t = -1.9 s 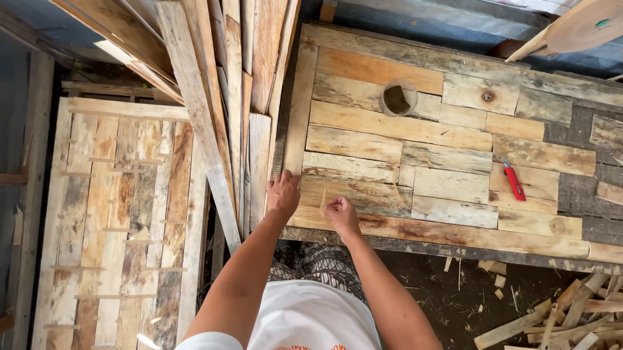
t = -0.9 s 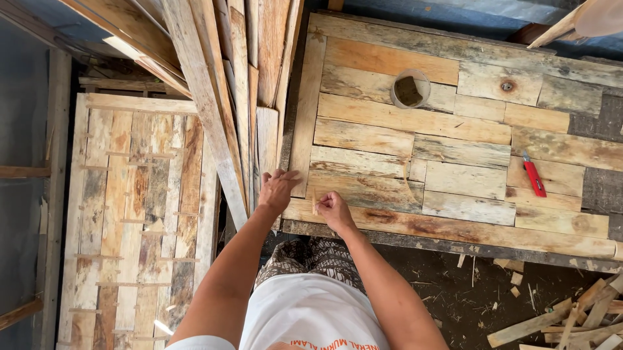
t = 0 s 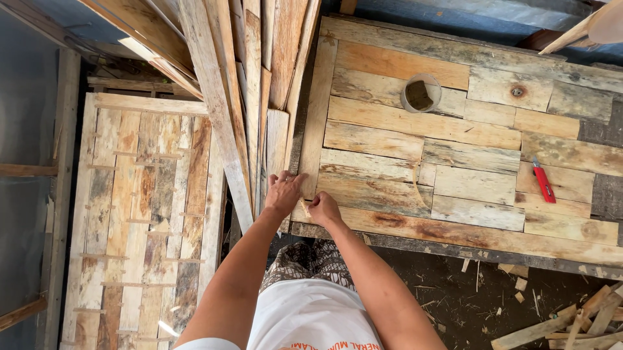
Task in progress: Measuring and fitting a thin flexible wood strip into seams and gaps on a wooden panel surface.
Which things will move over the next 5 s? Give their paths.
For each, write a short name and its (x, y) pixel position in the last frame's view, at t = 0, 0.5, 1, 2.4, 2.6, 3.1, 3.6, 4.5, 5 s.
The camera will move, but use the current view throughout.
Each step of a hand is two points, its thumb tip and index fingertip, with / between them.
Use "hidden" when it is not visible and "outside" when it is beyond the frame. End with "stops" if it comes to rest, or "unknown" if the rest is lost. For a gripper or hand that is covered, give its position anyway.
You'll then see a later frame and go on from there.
left hand: (299, 195)/(306, 172) (296, 194)/(306, 173) (297, 191)/(306, 174) (297, 191)/(305, 173) (297, 191)/(304, 173) (297, 192)/(304, 173) (292, 189)/(306, 172) (309, 221)/(308, 209) (308, 216)/(307, 210)
right hand: (308, 206)/(315, 205) (313, 201)/(319, 197) (302, 199)/(313, 195) (305, 196)/(311, 192) (303, 206)/(312, 190) (302, 208)/(312, 194) (302, 192)/(311, 192) stops

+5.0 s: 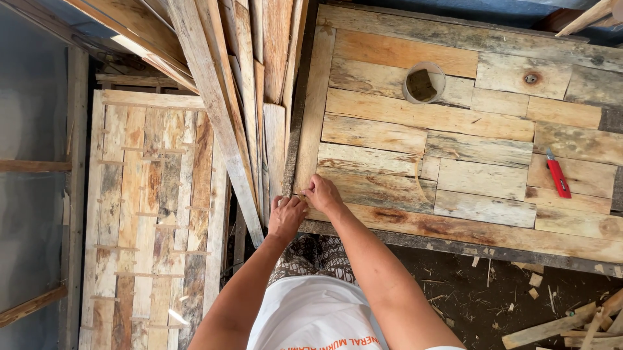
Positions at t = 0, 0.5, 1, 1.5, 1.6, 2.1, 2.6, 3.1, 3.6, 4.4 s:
left hand: (306, 215)/(304, 208) (303, 209)/(302, 207) (309, 209)/(307, 207) (303, 210)/(303, 208) (306, 212)/(306, 210) (306, 208)/(305, 207) (301, 207)/(302, 206) (305, 202)/(300, 206) stops

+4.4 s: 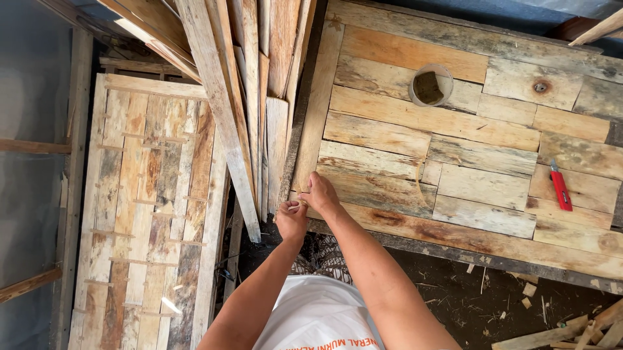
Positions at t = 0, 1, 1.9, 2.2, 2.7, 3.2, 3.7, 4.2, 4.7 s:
short thin tan strip: (299, 200) (298, 198) (298, 200) (295, 198) (296, 201) (330, 196) (414, 153) hidden hidden
left hand: (306, 203)/(298, 205) (308, 204)/(300, 204) (278, 201)/(271, 193) (280, 202)/(277, 191) (289, 205)/(287, 192) (302, 200)/(297, 188) (357, 181)/(353, 172) (360, 171)/(356, 164) (356, 171)/(352, 167)
right hand: (299, 197)/(312, 186) (301, 195)/(312, 183) (300, 201)/(310, 187) (306, 196)/(308, 191) (300, 203)/(302, 203) (329, 196)/(330, 197) (409, 150)/(411, 152) (425, 106)/(426, 108) (420, 102)/(430, 102)

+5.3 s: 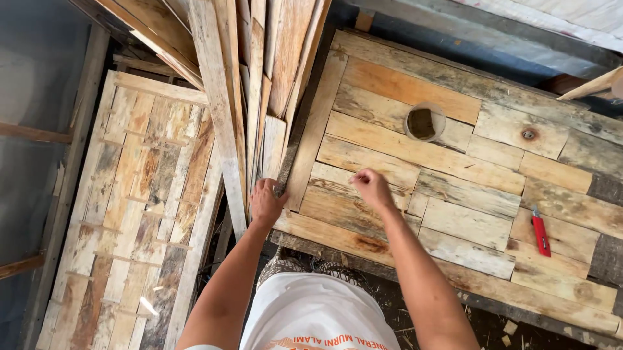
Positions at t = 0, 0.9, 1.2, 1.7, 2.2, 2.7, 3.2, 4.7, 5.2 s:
short thin tan strip: (351, 181) (292, 209) stops
right hand: (351, 179)/(353, 180) (293, 211)/(297, 208) (295, 211)/(300, 208) (293, 214)/(299, 209) (292, 213)/(297, 210) (291, 213)/(298, 201) (291, 212)/(300, 198) (292, 207)/(302, 201) (294, 207)/(303, 200)

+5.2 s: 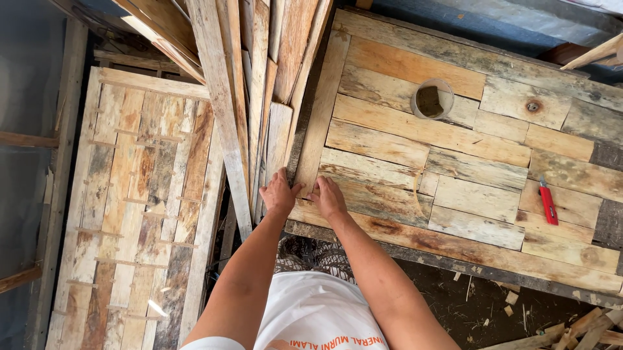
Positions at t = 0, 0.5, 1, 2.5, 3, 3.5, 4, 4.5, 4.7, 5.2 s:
left hand: (302, 186)/(283, 169) (303, 186)/(283, 169) (303, 185)/(283, 168) (303, 187)/(283, 169) (303, 187)/(283, 169) (302, 189)/(281, 172) (299, 190)/(278, 165) (298, 193)/(292, 167) (296, 194)/(298, 168) (338, 179)/(332, 153)
right hand: (308, 197)/(318, 189) (309, 197)/(318, 189) (309, 196)/(318, 188) (309, 198)/(318, 191) (307, 199)/(318, 189) (306, 209)/(315, 190) (305, 209)/(313, 192) (317, 206)/(319, 205) (329, 203)/(329, 199) (359, 187)/(369, 166)

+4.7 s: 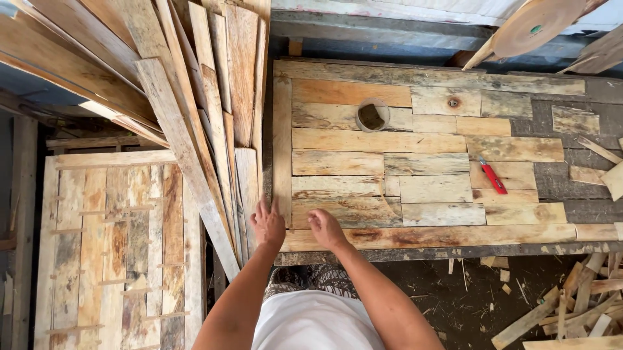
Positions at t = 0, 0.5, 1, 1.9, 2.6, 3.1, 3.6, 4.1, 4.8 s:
long curved thin tan strip: (384, 196) (384, 196) (384, 196) hidden hidden hidden hidden (377, 193) (372, 180)
left hand: (279, 218)/(275, 194) (312, 195)/(301, 174) (315, 192)/(301, 172) (320, 188)/(306, 170) (315, 190)/(303, 171) (316, 193)/(301, 173) (316, 189)/(301, 174) (311, 181)/(308, 184) (365, 189)/(360, 179)
right hand: (310, 219)/(309, 215) (333, 197)/(336, 178) (332, 193)/(334, 174) (363, 170)/(374, 150) (362, 173)/(373, 153) (364, 173)/(374, 154) (368, 172)/(378, 152) (399, 171)/(399, 172) (380, 183)/(380, 184)

